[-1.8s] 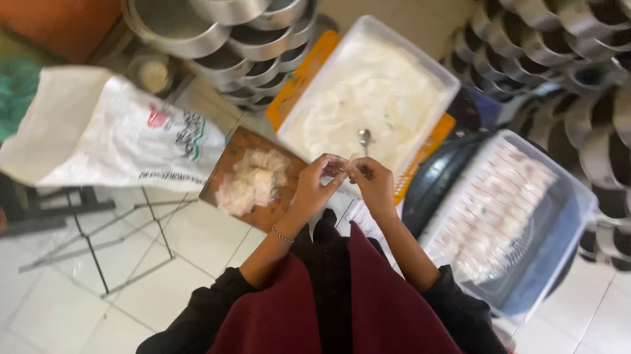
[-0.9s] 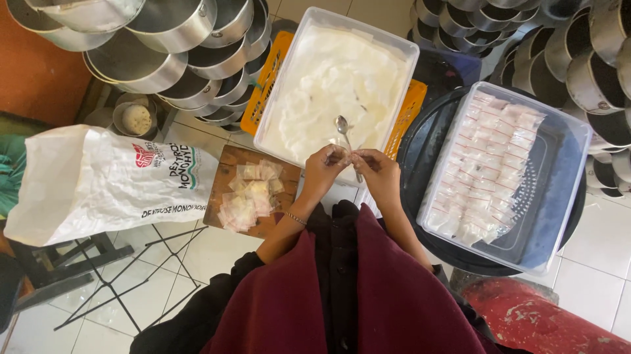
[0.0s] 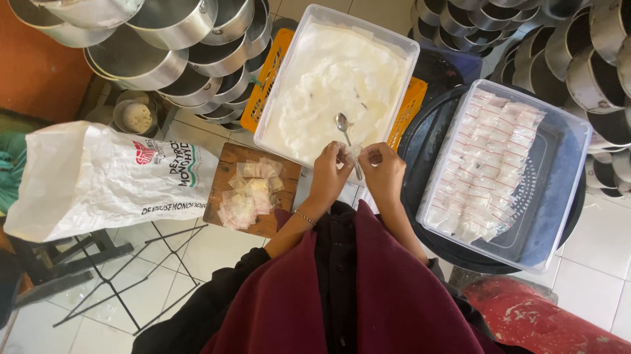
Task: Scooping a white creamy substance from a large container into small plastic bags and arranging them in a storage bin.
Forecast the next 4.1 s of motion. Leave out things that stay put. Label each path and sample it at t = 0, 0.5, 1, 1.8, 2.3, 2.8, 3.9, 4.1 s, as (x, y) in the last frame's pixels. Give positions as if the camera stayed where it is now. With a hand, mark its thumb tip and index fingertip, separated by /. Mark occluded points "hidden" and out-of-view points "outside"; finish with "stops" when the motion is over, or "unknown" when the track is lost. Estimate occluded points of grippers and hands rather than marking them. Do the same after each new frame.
metal spoon: (348, 141) (348, 141) (348, 141) (348, 141) (348, 141) (348, 141) (349, 132) (358, 124)
small clear zip bag: (353, 155) (358, 161) (357, 162) (352, 158) (348, 157) (337, 156) (310, 148) (295, 142)
left hand: (351, 157)/(346, 155) (365, 176)/(366, 149) (361, 174)/(363, 148) (357, 169)/(349, 148) (353, 167)/(349, 149) (348, 162)/(339, 147) (329, 152)/(314, 140) (314, 141)/(298, 133)
right hand: (363, 155)/(366, 156) (366, 164)/(369, 160) (368, 166)/(369, 162) (361, 160)/(362, 157) (351, 159)/(350, 158) (353, 156)/(340, 151) (363, 142)/(367, 145) (377, 130)/(374, 124)

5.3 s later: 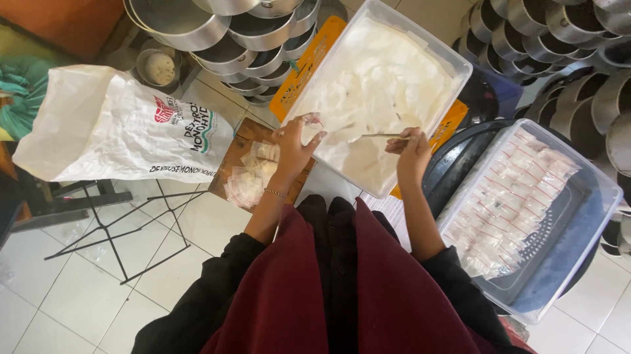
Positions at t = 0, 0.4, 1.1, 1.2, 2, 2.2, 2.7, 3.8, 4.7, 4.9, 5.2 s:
metal spoon: (381, 136) (391, 135) (384, 129) (379, 129) (381, 136) (365, 148) (370, 141) (369, 126) (348, 135) (344, 137) (350, 134)
small clear zip bag: (312, 131) (331, 135) (350, 142) (348, 142) (317, 134) (308, 128) (309, 131) (338, 143) stops
left hand: (329, 131)/(319, 117) (343, 146)/(337, 126) (361, 154)/(354, 132) (361, 153)/(353, 132) (336, 134)/(322, 115) (325, 132)/(311, 112) (327, 135)/(317, 116) (352, 153)/(343, 130) stops
right hand: (419, 132)/(402, 136) (446, 129)/(425, 136) (413, 105)/(402, 125) (398, 109)/(392, 125) (404, 125)/(396, 137) (392, 139)/(381, 147) (416, 133)/(399, 140) (406, 94)/(395, 115) (353, 113)/(357, 128) (346, 116)/(353, 128) (355, 113)/(363, 119)

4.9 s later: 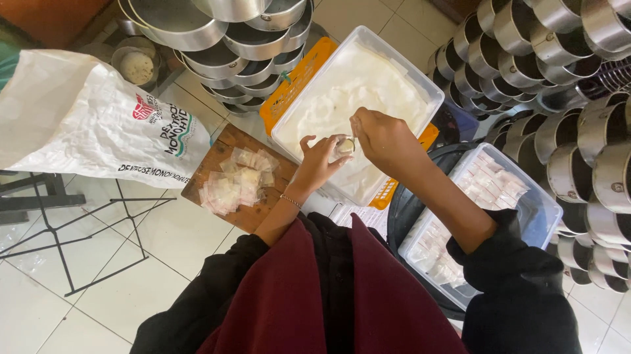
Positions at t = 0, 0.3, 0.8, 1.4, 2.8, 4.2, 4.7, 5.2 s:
metal spoon: (353, 138) (358, 135) (351, 139) (381, 170) (370, 186) stops
small clear zip bag: (343, 148) (339, 147) (339, 146) (334, 146) (352, 154) (362, 140) (360, 141) (358, 143)
left hand: (353, 158)/(347, 136) (350, 156)/(343, 138) (351, 155)/(344, 136) (346, 152)/(343, 134) (344, 145)/(350, 143) (361, 137)/(359, 134) (360, 133)/(358, 132) (359, 139)/(359, 137)
right hand: (356, 118)/(361, 131) (367, 116)/(372, 123) (366, 119)/(365, 132) (400, 173)/(394, 180) (366, 160)/(366, 154) (371, 141)/(377, 140) (369, 140)/(373, 140) (369, 138)/(371, 141)

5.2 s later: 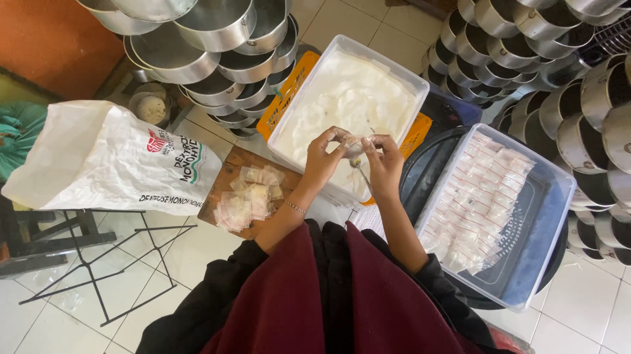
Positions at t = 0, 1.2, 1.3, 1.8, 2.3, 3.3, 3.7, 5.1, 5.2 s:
small clear zip bag: (353, 146) (348, 149) (350, 151) (355, 159) (353, 163) (356, 162) (361, 165) (485, 265) (481, 263)
left hand: (353, 141)/(353, 139) (344, 135)/(342, 134) (345, 136)/(343, 136) (353, 153)/(349, 140) (351, 156)/(347, 152) (355, 157)/(353, 155) (356, 155)/(356, 155) (466, 272)/(473, 266) (462, 272)/(471, 269)
right hand: (363, 139)/(365, 141) (350, 165)/(358, 158) (351, 167)/(360, 156) (364, 150)/(368, 148) (367, 156)/(368, 153) (364, 158)/(368, 158) (375, 159)/(372, 161) (478, 268)/(493, 264) (475, 267)/(487, 258)

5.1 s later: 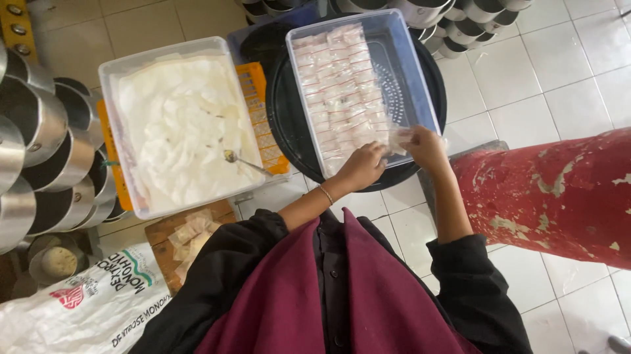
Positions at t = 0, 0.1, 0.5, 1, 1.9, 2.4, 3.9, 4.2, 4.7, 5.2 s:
small clear zip bag: (398, 141) (395, 142) (387, 150) stops
small clear zip bag: hidden hidden hidden hidden hidden (187, 242) (173, 223) (174, 228) (158, 255) (175, 192)
left hand: (386, 162)/(388, 152) (384, 165)/(390, 155) (396, 165)/(392, 159) (380, 157)/(384, 150) (124, 318)/(123, 307) (170, 260)/(170, 254) (165, 233)/(168, 235) (169, 237)/(160, 241) (140, 263)/(138, 266) (163, 196)/(168, 193)
right hand: (398, 146)/(407, 132) (397, 147)/(401, 131) (395, 151)/(393, 138) (382, 115)/(384, 104) (177, 260)/(180, 252) (194, 240)/(195, 236) (171, 214)/(167, 212) (175, 225)/(176, 224) (154, 251)/(152, 246) (174, 197)/(173, 185)

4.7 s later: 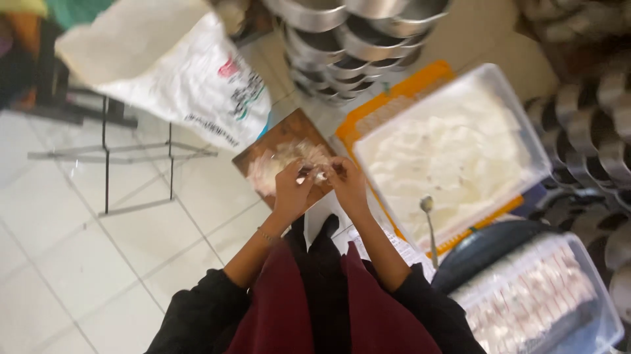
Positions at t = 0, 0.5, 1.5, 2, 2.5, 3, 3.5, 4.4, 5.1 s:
small clear zip bag: (318, 174) (406, 188) (440, 209) (439, 209) (438, 211) (439, 213) stops
left hand: (318, 171)/(312, 168) (411, 189)/(412, 189) (443, 214)/(445, 209) (442, 217)/(444, 213) (441, 217)/(441, 211) (446, 217)/(444, 214) (446, 215)/(443, 213) (441, 219)/(441, 212) (440, 221)/(435, 217)
right hand: (323, 171)/(327, 166) (410, 197)/(421, 191) (440, 225)/(453, 215) (440, 227)/(455, 216) (445, 230)/(457, 217) (446, 228)/(456, 216) (448, 228)/(455, 217) (452, 229)/(457, 219) (449, 230)/(456, 223)

